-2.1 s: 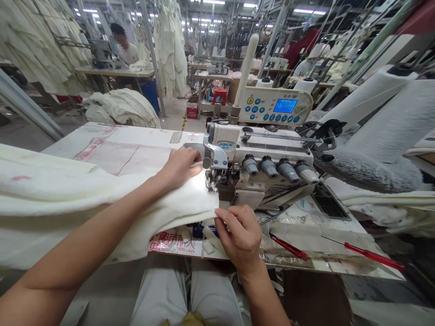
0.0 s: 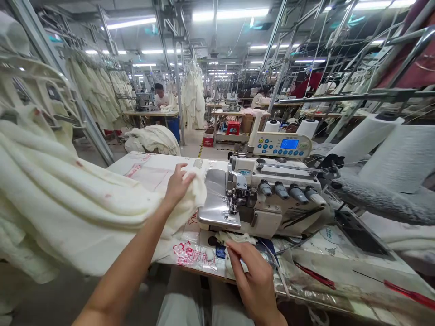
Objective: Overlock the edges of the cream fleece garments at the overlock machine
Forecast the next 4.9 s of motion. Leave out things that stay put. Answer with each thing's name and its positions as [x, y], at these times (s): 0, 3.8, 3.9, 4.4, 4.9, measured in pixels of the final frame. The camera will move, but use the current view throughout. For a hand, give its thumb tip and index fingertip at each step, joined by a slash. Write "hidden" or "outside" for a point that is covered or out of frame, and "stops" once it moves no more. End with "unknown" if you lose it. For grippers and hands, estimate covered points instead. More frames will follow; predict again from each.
cream fleece garment: [95, 206] [124, 218] stops
hinged looper cover: [265, 223] [262, 247] [259, 252] stops
black tweezers: [297, 218] [297, 218] [297, 218] [304, 217] [308, 215]
left hand: [195, 172]/[189, 166] [232, 169]/[234, 168] [233, 171]/[234, 169] [207, 178]/[206, 171] [201, 226]/[196, 213]
right hand: [231, 251]/[225, 243] [263, 250]/[283, 244] [264, 271]/[280, 258] [309, 213]/[312, 220] [304, 219]/[303, 223]

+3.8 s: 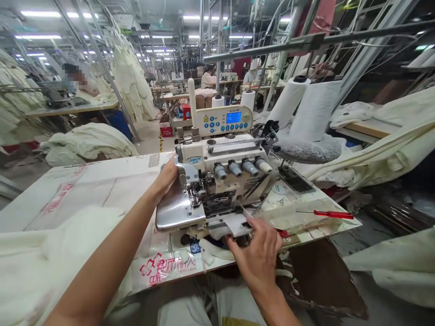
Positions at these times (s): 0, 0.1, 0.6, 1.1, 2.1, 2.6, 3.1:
black tweezers: [253, 187] [253, 187] [259, 184] [262, 182] [280, 160] [271, 152] [274, 153]
left hand: [184, 159]/[188, 156] [186, 161]/[188, 157] [156, 179]/[154, 170] [163, 237]/[153, 224] [174, 236]/[162, 230] [177, 236]/[162, 229] [179, 236]/[165, 229]
right hand: [232, 230]/[247, 217] [236, 250]/[247, 232] [262, 180]/[266, 184] [260, 186]/[259, 189] [270, 160]/[275, 169] [266, 150]/[269, 163] [271, 156]/[277, 163]

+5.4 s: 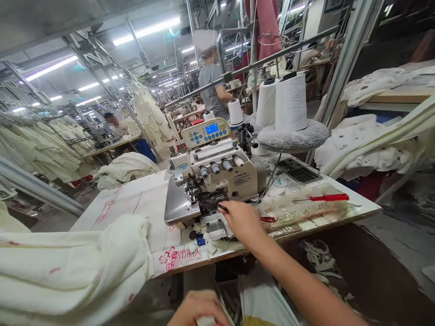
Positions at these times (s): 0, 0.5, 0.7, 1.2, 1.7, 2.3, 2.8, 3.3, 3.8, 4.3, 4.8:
black tweezers: [224, 208] [259, 220] [289, 233] hidden hidden hidden hidden hidden hidden hidden hidden
red thread snips: [267, 219] [267, 219] [267, 219] [267, 219] [269, 221] [235, 213] [232, 217] [231, 229] [224, 208] [216, 226] [271, 205]
white sewing thread: hidden [238, 209] [249, 236] [254, 256] [231, 239] [212, 226] [210, 225] [207, 227] [203, 267] [212, 278] hidden
left hand: [219, 305]/[227, 316] [203, 231]/[203, 219] [219, 238]/[228, 224] [285, 301]/[295, 295] unknown
right hand: [224, 212]/[221, 215] [238, 217]/[243, 228] [263, 239]/[272, 252] [298, 191]/[301, 193] [259, 216]/[258, 204] [236, 213]/[233, 214] [226, 217]/[231, 221] [229, 223]/[236, 231] [213, 212]/[229, 221] [213, 222]/[222, 230] [275, 208]/[276, 204]

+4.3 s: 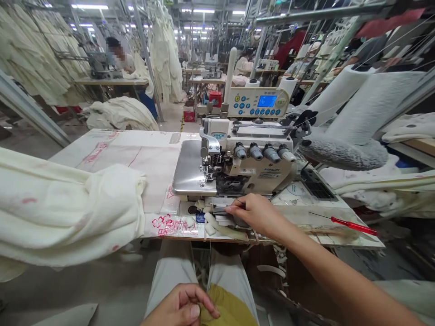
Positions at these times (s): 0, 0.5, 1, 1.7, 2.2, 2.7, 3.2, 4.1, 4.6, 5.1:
black tweezers: hidden hidden hidden [234, 187] [274, 214] [285, 239] [281, 220] [300, 175] [306, 162] [313, 216]
red thread snips: [228, 212] [290, 210] [298, 217] stops
white sewing thread: [209, 258] hidden hidden hidden [243, 205] [254, 231] [246, 211] [242, 203] [248, 194] [240, 193]
right hand: [228, 207]/[233, 217] [296, 215]/[294, 210] [290, 206]/[291, 203] [238, 187]/[231, 189] [251, 207]/[249, 216] [255, 231]/[250, 233] [254, 211]/[248, 224] unknown

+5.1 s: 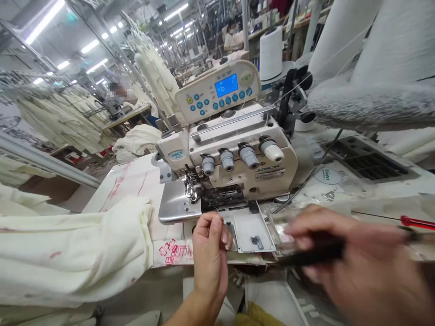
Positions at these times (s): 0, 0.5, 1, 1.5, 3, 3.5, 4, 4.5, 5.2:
black tweezers: [326, 251] [274, 235] [267, 230] [265, 235] [238, 204] [239, 203] [237, 203] [236, 203] [234, 201]
white sewing thread: [223, 216] [220, 220] [215, 220] [212, 215] hidden hidden hidden hidden hidden
left hand: [218, 214]/[219, 223] [209, 218]/[212, 223] [206, 219]/[208, 220] [209, 219]/[210, 222] [179, 243]/[180, 236] [179, 244]/[182, 237] [179, 245]/[182, 238] [180, 244]/[184, 238] [181, 245]/[185, 238]
right hand: [358, 211]/[301, 227] [243, 227]/[248, 230] [240, 226]/[250, 215] [238, 224]/[251, 225] [223, 194]/[224, 201] [222, 192]/[222, 199] [219, 192]/[220, 198] [218, 192]/[220, 197] [216, 190]/[221, 194]

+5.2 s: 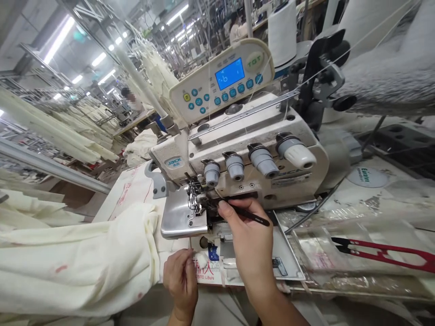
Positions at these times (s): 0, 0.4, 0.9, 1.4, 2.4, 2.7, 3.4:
black tweezers: [245, 214] [249, 212] [238, 214] [210, 210] [215, 214] [216, 215] [221, 216]
left hand: [187, 260]/[192, 252] [189, 260]/[195, 255] [171, 196]/[174, 197] [189, 190]/[190, 192] [188, 184]/[194, 185] [187, 188]/[191, 188] [187, 186]/[189, 189]
right hand: [222, 201]/[230, 205] [230, 199]/[238, 204] [212, 200]/[228, 200] [205, 197]/[222, 201] [208, 196]/[221, 196] [207, 203]/[221, 200] [209, 206]/[225, 205]

